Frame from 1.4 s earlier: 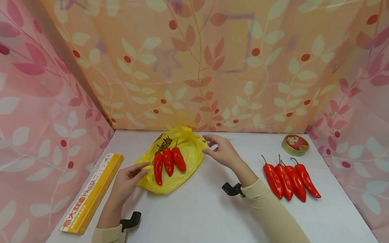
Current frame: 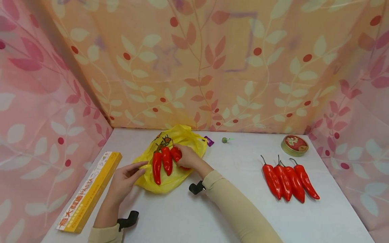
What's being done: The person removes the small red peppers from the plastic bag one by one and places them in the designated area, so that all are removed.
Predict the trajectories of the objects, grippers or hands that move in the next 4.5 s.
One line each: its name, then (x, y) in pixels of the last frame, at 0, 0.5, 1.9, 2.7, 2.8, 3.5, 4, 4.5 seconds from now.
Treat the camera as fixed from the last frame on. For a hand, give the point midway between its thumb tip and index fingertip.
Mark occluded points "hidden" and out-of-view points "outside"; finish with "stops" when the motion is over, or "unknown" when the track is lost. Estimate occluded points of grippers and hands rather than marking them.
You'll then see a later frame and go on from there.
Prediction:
red chili pepper: (177, 157) (181, 159) (225, 164) (258, 176) (260, 178) (262, 182) stops
right hand: (173, 155) (173, 152) (221, 153) (254, 166) (256, 168) (258, 173) (254, 159) (233, 148)

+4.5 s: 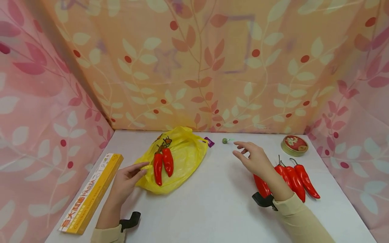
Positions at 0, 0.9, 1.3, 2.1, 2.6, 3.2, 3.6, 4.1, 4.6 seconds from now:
red chili pepper: (168, 162) (168, 162) (168, 162) (168, 161) (174, 160) (186, 159) (203, 163) (231, 170) (246, 175)
right hand: (233, 148) (192, 146) (175, 147) (163, 156) (168, 153) (180, 149) (196, 153) (225, 159) (242, 165)

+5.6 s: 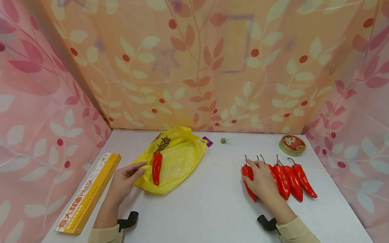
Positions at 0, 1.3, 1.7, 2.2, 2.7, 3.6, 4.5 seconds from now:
red chili pepper: (156, 168) (156, 168) (156, 168) (156, 168) (158, 167) (180, 164) (224, 172)
right hand: (245, 170) (182, 140) (161, 147) (153, 156) (151, 157) (168, 152) (218, 161)

